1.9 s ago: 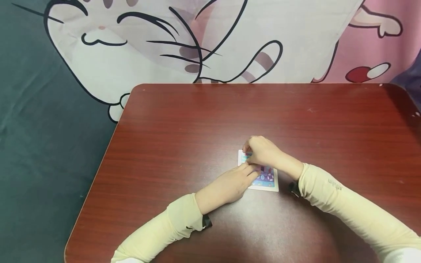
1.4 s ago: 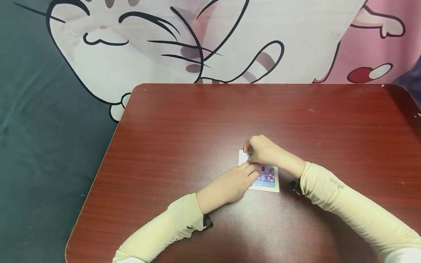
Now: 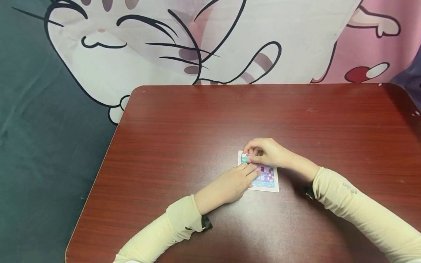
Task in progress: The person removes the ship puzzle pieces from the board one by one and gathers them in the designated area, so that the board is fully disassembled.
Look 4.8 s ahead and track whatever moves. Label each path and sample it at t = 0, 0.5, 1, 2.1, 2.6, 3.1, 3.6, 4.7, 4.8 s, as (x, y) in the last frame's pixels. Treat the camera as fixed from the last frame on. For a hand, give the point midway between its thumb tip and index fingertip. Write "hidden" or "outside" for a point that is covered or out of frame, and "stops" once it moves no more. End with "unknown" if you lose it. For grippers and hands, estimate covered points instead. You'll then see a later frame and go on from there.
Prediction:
turquoise and pink corner puzzle piece: (247, 159) (244, 158) (255, 156) (288, 160) (290, 159) (289, 159) (289, 159) hidden hidden
right hand: (246, 159) (245, 158) (256, 157) (288, 162) (290, 161) (289, 162) (289, 156) (262, 160) (259, 159)

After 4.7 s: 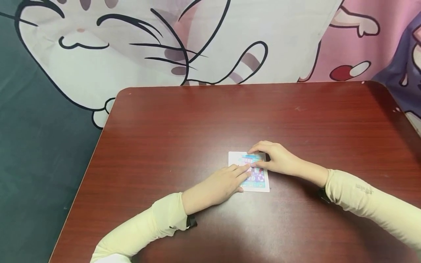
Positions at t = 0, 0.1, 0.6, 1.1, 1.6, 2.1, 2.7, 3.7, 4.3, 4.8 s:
blue and pink lettered edge puzzle piece: (248, 159) (248, 159) (248, 158) (247, 158) (246, 159) (249, 157) (264, 155) (292, 159) stops
right hand: (252, 160) (248, 160) (241, 162) (242, 163) (244, 162) (249, 158) (264, 154) (290, 158) stops

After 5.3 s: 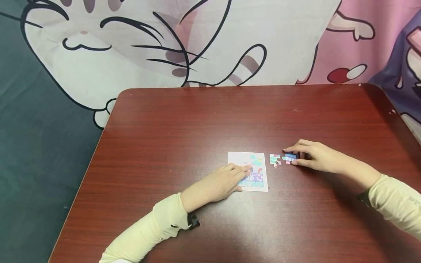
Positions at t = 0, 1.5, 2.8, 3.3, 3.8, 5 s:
right hand: (289, 158) (258, 159) (254, 162) stops

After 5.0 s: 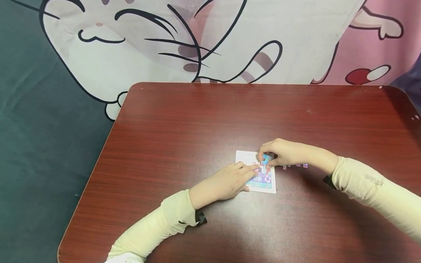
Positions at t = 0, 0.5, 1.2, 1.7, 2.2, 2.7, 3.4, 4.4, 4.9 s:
blue and yellow corner puzzle piece: (266, 159) (269, 158) (294, 157) (316, 161) (327, 166) (331, 165) (327, 163) stops
left hand: (254, 183) (254, 183) (255, 182) (256, 182) (256, 183) (255, 183) (256, 182) (247, 186) (247, 189)
right hand: (264, 166) (267, 163) (289, 159) (310, 160) (324, 165) (329, 164) (323, 160) stops

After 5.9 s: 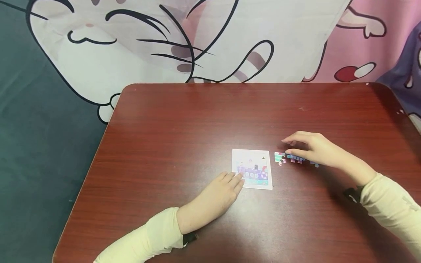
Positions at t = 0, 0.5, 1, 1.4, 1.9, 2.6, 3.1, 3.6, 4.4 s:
purple and white edge puzzle piece: (240, 167) (240, 167) (240, 167) (242, 166) (242, 167) (242, 166) (242, 166) (241, 167) (254, 171)
right hand: (287, 148) (260, 150) (241, 163) (241, 167) (243, 169) (245, 168) (245, 168) (243, 167) (257, 171)

